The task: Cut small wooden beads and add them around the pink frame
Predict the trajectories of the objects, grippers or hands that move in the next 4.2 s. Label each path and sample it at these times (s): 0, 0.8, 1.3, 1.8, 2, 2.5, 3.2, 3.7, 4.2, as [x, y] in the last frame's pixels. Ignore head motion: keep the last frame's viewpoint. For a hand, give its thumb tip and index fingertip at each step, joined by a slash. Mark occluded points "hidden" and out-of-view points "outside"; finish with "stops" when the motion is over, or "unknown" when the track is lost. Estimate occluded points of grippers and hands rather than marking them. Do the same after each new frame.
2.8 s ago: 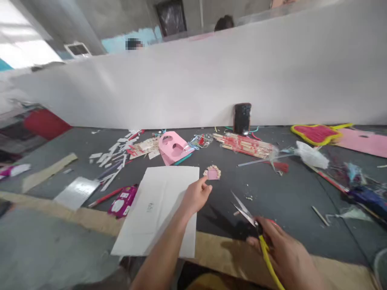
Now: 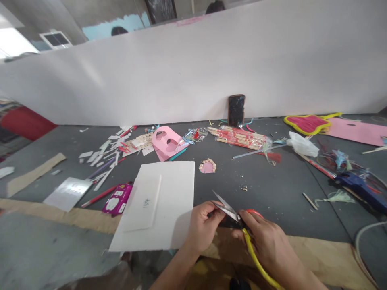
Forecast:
scissors with yellow and red handles: [242, 225] [242, 223] [242, 221] [254, 203] [256, 205] [282, 205] [268, 218] [246, 226] [245, 227]
small wooden bead piece: hidden hidden hidden [220, 196] [222, 197] [226, 201] [232, 206] hidden hidden
left hand: [225, 208]/[228, 212] [225, 205]/[228, 212] [225, 204]/[228, 210] [219, 201]/[223, 205] [233, 207]/[238, 213] [232, 212]/[234, 218] [230, 205]/[233, 207] [230, 209]/[230, 215] [227, 210]/[229, 216]
right hand: [240, 226]/[238, 219] [238, 226]/[238, 220] [239, 225]/[238, 216] [253, 210]/[251, 193] [257, 212]/[253, 194] [275, 206]/[278, 195] [265, 224]/[262, 204] [244, 232]/[241, 211] [241, 232]/[239, 214]

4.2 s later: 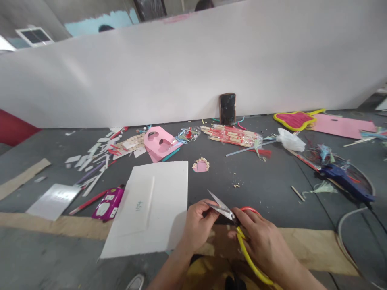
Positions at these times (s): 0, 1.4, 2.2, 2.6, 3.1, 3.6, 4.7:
right hand: [234, 227]/[231, 210] [233, 227]/[232, 215] [231, 234]/[229, 210] [235, 225]/[232, 213] [243, 232]/[230, 210] [234, 226]/[232, 218] [232, 224]/[232, 217]

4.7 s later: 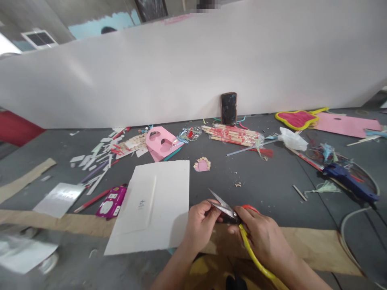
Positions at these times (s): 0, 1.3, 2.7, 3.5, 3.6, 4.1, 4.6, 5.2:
scissors with yellow and red handles: [239, 222] [239, 222] [242, 219] [276, 186] [276, 183] [271, 180] stops
left hand: [221, 204]/[224, 212] [220, 207]/[224, 214] [224, 199]/[226, 211] [220, 205]/[222, 212] [219, 208]/[223, 214] [222, 214]/[225, 217] stops
right hand: [234, 223]/[233, 216] [233, 223]/[235, 221] [235, 223]/[236, 218] [273, 189]/[276, 178] [270, 186]/[276, 176] [248, 166]/[239, 161] [243, 170]/[231, 167] [220, 160]/[221, 156]

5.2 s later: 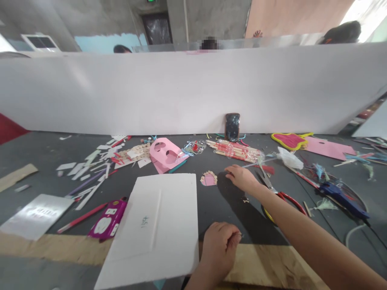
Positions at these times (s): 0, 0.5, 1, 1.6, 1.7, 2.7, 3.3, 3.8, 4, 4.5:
scissors with yellow and red handles: [273, 194] [273, 194] [273, 194] [273, 194] [273, 194] [273, 194] [275, 198] [277, 226] [278, 242] [274, 241]
small wooden bead piece: [241, 236] [242, 235] [243, 236] [246, 242] [248, 242] [252, 217] [248, 211] [248, 211] [249, 216] [253, 219]
left hand: [236, 234]/[239, 238] [237, 234]/[240, 238] [237, 233]/[241, 239] [240, 236]/[245, 240] [243, 238]/[246, 242] [248, 218]/[249, 220] [246, 212]/[246, 213] [247, 213]/[247, 214] [249, 215]/[250, 216] [254, 219]/[256, 223]
right hand: [226, 175]/[226, 171] [231, 155]/[232, 152] [290, 166]/[298, 182] outside outside [330, 262]/[326, 257] [275, 207]/[279, 198] unknown

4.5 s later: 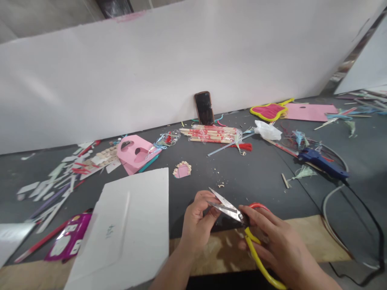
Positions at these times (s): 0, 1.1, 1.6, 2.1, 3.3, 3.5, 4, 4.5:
left hand: [220, 204]/[223, 207] [219, 202]/[221, 206] [219, 203]/[222, 209] [219, 202]/[219, 205] [219, 205]/[222, 210] [220, 207]/[224, 212] [221, 206]/[223, 215] [219, 206]/[222, 209]

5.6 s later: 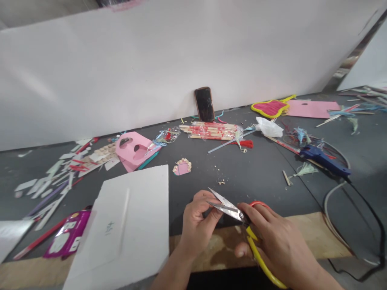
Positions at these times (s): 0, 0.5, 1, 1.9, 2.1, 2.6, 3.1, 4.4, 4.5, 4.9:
scissors with yellow and red handles: [247, 221] [247, 223] [247, 220] [247, 221] [249, 221] [249, 223] [247, 221] [245, 222] [244, 218] [247, 198]
left hand: [222, 206]/[226, 210] [222, 204]/[224, 215] [221, 204]/[224, 211] [221, 202]/[222, 210] [221, 205]/[225, 211] [224, 206]/[226, 213] [221, 205]/[224, 212] [219, 199]/[222, 210] [216, 197]/[220, 207] [211, 197]/[214, 202]
right hand: [254, 232]/[239, 207] [247, 225]/[237, 210] [251, 229]/[239, 207] [248, 224]/[239, 208] [252, 229]/[238, 207] [250, 226]/[239, 210] [250, 227]/[238, 208] [238, 227]/[241, 229] [239, 223]/[240, 216] [241, 205]/[243, 187]

